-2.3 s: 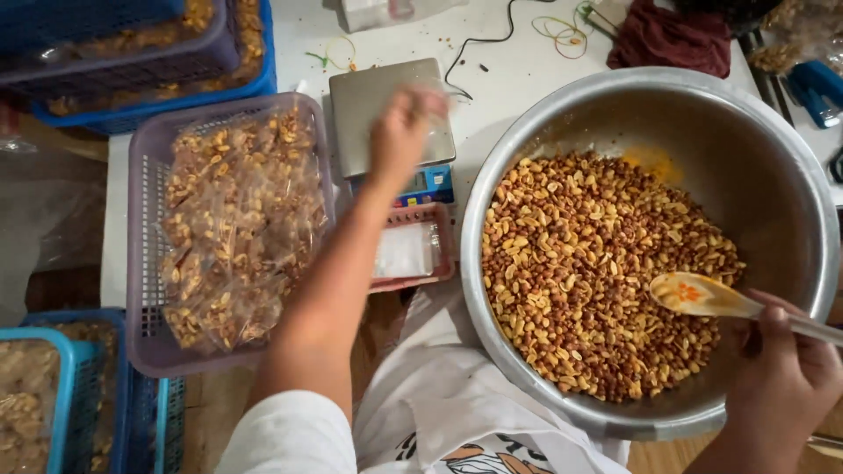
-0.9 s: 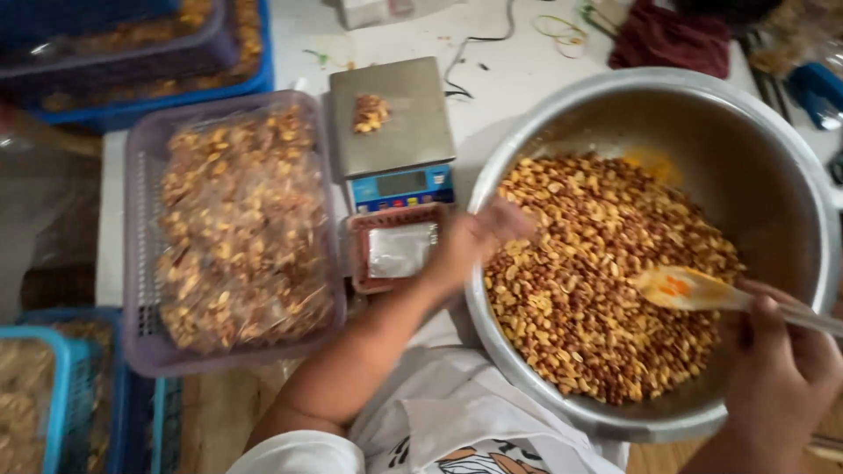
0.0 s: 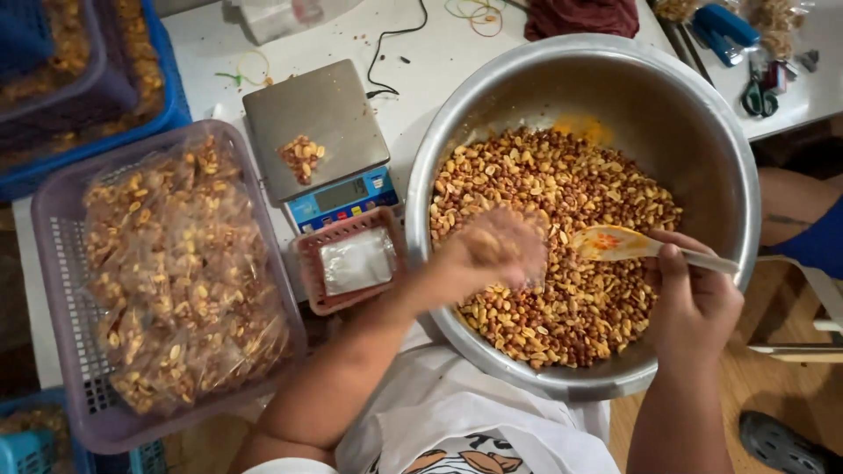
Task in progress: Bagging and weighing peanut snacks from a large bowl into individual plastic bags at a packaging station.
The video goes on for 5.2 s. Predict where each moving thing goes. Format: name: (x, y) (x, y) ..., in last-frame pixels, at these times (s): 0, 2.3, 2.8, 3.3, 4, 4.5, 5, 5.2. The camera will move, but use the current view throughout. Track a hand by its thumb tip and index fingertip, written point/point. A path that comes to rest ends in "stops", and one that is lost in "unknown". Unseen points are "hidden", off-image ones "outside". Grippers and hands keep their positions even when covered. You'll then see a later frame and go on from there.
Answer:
white plastic spoon with orange pattern: (639, 246) (628, 292) (616, 257) (606, 255) (588, 293) (614, 257) (596, 233) (585, 239)
small clear peanut bag: hidden hidden (368, 232) (544, 272) (413, 203) (331, 158) stops
small clear peanut bag: hidden hidden hidden hidden hidden hidden (442, 249) (507, 269)
left hand: (524, 270)/(531, 244) (366, 257)/(371, 242) (350, 210)/(352, 218) (537, 296)/(544, 260) (366, 170)/(349, 132) (358, 275)/(359, 248) (460, 255)/(465, 243) (517, 288)/(521, 268)
right hand: (673, 244)/(661, 235) (614, 289)/(618, 302) (635, 251)/(613, 248) (632, 270)/(610, 263) (597, 291)/(588, 303) (627, 250)/(614, 248) (622, 229)/(608, 231) (613, 245)/(596, 251)

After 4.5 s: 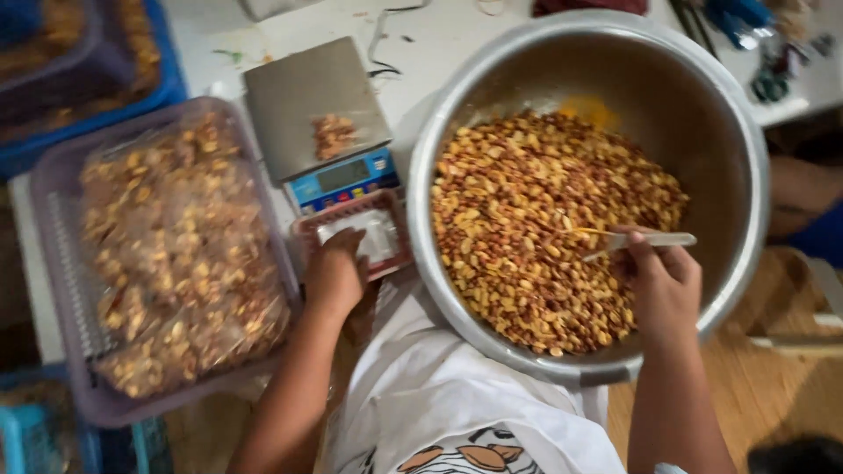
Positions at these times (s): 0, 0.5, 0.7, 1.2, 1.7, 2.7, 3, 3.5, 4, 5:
white plastic spoon with orange pattern: (619, 241) (603, 216) (593, 219) (601, 233) (645, 221) (592, 266) (606, 259) (630, 269) (642, 272) (640, 242)
small clear peanut bag: (336, 134) (336, 134) (336, 134) (336, 134) (336, 134) (336, 134) (371, 126) (517, 237) (522, 236) hidden
small clear peanut bag: hidden (427, 235) (507, 253) (521, 237) (551, 249) (362, 139) (292, 98) stops
left hand: (361, 257)/(362, 230) (466, 234)/(471, 222) (521, 269)/(526, 249) (531, 234)/(551, 211) (553, 268)/(548, 253) (369, 139)/(353, 122) (347, 110)/(352, 110) (521, 227)/(542, 210) (527, 225)/(527, 220) (352, 107)/(324, 70)
right hand: (633, 234)/(619, 231) (629, 211)/(614, 213) (621, 224)/(604, 230) (625, 243)/(613, 232) (674, 217)/(659, 215) (612, 258)/(602, 258) (630, 252)/(615, 248) (657, 264)/(641, 258) (670, 267)/(656, 262) (671, 238)/(655, 230)

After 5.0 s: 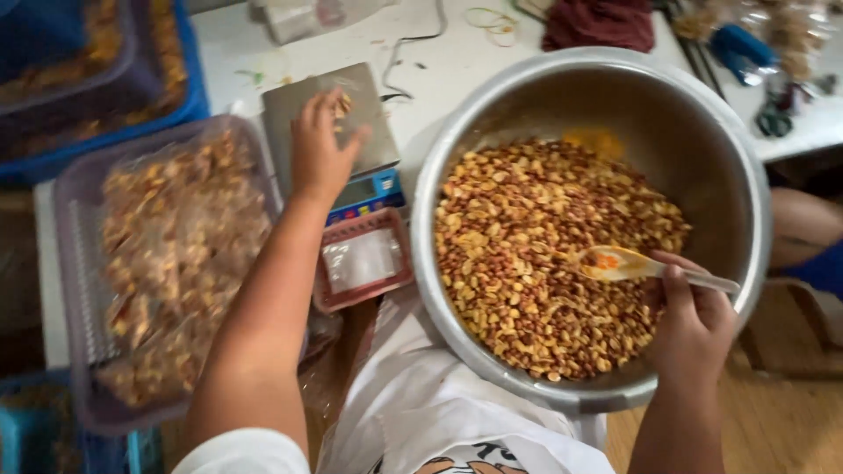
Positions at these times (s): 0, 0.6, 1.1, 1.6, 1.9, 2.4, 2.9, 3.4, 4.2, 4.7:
white plastic spoon with orange pattern: (643, 267) (631, 258) (618, 259) (660, 257) (637, 265) (582, 260) (633, 261) (666, 263) (664, 254) (696, 264)
small clear peanut bag: hidden (320, 146) (320, 146) (320, 146) (320, 146) (404, 154) (537, 295) (396, 159) hidden hidden
small clear peanut bag: (341, 108) (542, 283) (528, 280) (503, 264) (433, 216) (335, 147) (335, 147) (335, 147) hidden hidden
left hand: (364, 128)/(339, 92) (538, 320)/(557, 268) (517, 313)/(533, 284) (508, 273)/(522, 267) (362, 160)/(370, 152) (403, 148)/(371, 94) (525, 325)/(547, 286) (416, 159)/(422, 156) (156, 118)/(186, 130) (287, 154)/(254, 124)
right hand: (674, 265)/(658, 256) (656, 261)/(640, 252) (639, 258)/(625, 254) (700, 254)/(691, 246) (665, 268)/(664, 260) (600, 260)/(588, 255) (664, 257)/(652, 250) (707, 265)/(699, 255) (711, 261)/(701, 247) (730, 259)/(731, 267)

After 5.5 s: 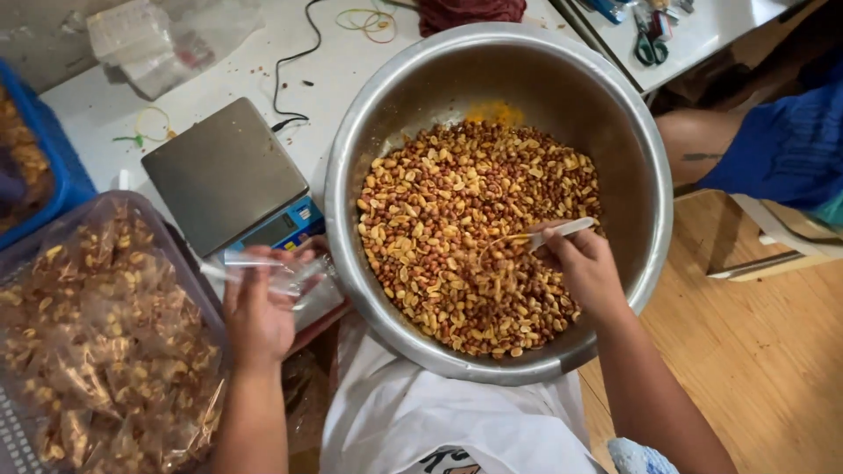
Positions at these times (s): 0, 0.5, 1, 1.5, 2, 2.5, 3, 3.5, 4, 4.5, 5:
white plastic spoon with orange pattern: (533, 238) (536, 232) (533, 227) (534, 216) (569, 232) (524, 246) (522, 231) (508, 204) (525, 202) (549, 220) (545, 225)
small clear peanut bag: (274, 270) (397, 261) (416, 261) (462, 264) (373, 241) (216, 208) (216, 208) (216, 208) (216, 208) (216, 208) (294, 232)
small clear peanut bag: hidden hidden hidden hidden hidden hidden hidden (424, 268) (451, 264) (319, 218) (207, 179)
left hand: (262, 261)/(272, 248) (416, 268)/(429, 250) (428, 254)/(445, 244) (478, 281)/(471, 279) (385, 252)/(385, 239) (297, 242)/(275, 225) (299, 293)/(297, 276) (441, 284)/(438, 274) (460, 282)/(472, 264) (249, 175)/(237, 162) (316, 223)/(310, 219)
right hand: (546, 232)/(536, 234) (555, 221)/(545, 217) (554, 214)/(541, 211) (567, 224)/(555, 229) (567, 238)/(566, 240) (542, 236)/(529, 237) (539, 220)/(531, 220) (534, 194)/(521, 190) (552, 188)/(538, 185) (575, 209)/(562, 207) (570, 214)/(553, 210)

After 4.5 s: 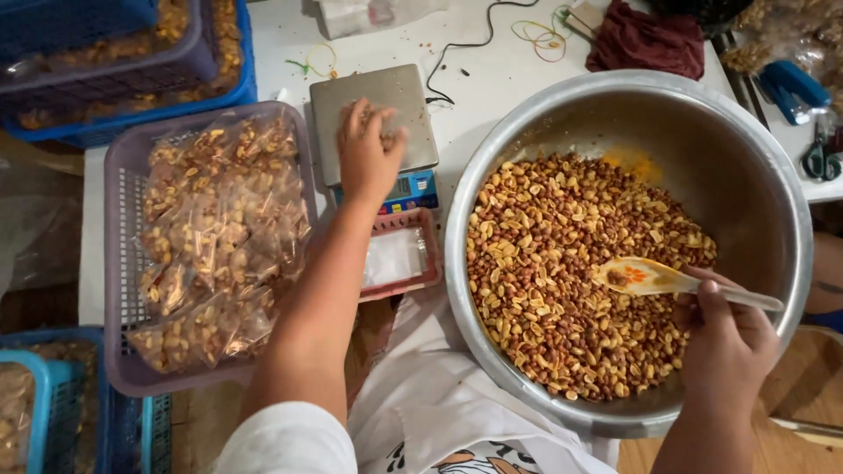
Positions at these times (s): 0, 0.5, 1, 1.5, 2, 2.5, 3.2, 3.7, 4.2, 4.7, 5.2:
white plastic spoon with orange pattern: (672, 280) (671, 282) (683, 275) (680, 297) (680, 304) (687, 312) (675, 308) (660, 306) (648, 304) (637, 302) (630, 294)
small clear peanut bag: (390, 138) (465, 191) (568, 297) (453, 214) (364, 150) (364, 150) (389, 145) hidden hidden hidden hidden
small clear peanut bag: (453, 191) (367, 121) (367, 121) (367, 121) (513, 221) (547, 302) (318, 174) (167, 90) hidden hidden hidden
left hand: (401, 131)/(395, 116) (474, 192)/(477, 186) (569, 333)/(587, 288) (369, 160)/(387, 129) (492, 197)/(495, 202) (549, 274)/(558, 282) (396, 146)/(385, 132) (146, 86)/(147, 84) (219, 132)/(178, 101) (386, 271)/(384, 257) (452, 237)/(461, 241)
right hand: (706, 281)/(691, 273) (704, 282)/(685, 272) (722, 281)/(709, 269) (711, 298)/(697, 286) (709, 304)/(699, 292) (720, 314)/(706, 303) (709, 310)/(700, 301) unknown

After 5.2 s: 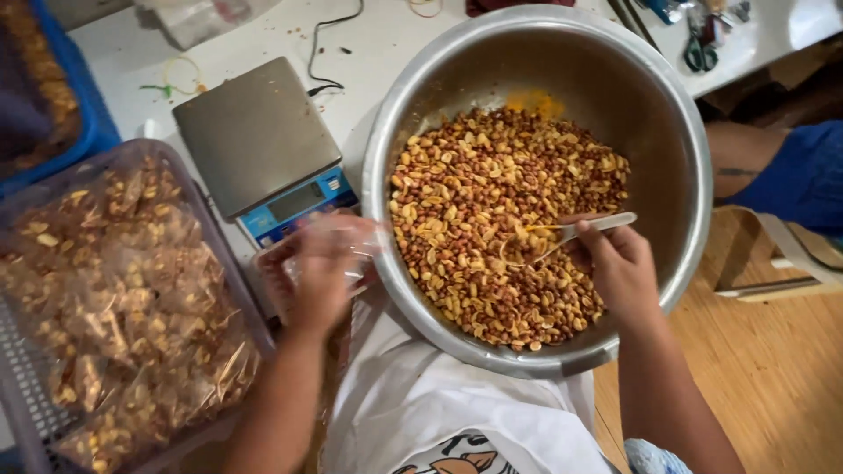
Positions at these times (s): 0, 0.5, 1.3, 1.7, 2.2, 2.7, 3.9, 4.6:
white plastic spoon with orange pattern: (560, 234) (593, 227) (557, 248) (591, 231) (586, 220) (611, 199) (628, 228) (622, 234)
small clear peanut bag: (345, 250) (501, 250) (271, 174) (271, 174) (271, 174) (271, 174) (450, 261) (283, 110)
small clear peanut bag: hidden hidden hidden (294, 249) (494, 262) (488, 248) (245, 156) hidden
left hand: (367, 234)/(378, 235) (499, 275)/(510, 243) (309, 275)/(312, 256) (308, 249)/(319, 251) (505, 281)/(502, 270) (486, 248)/(499, 230) (452, 248)/(462, 220) (279, 116)/(290, 111)
right hand: (582, 222)/(571, 227) (622, 243)/(600, 226) (572, 238)/(567, 252) (612, 220)/(593, 219) (614, 217)/(594, 213) (637, 192)/(629, 186) (657, 222)/(644, 217) (648, 228)/(636, 221)

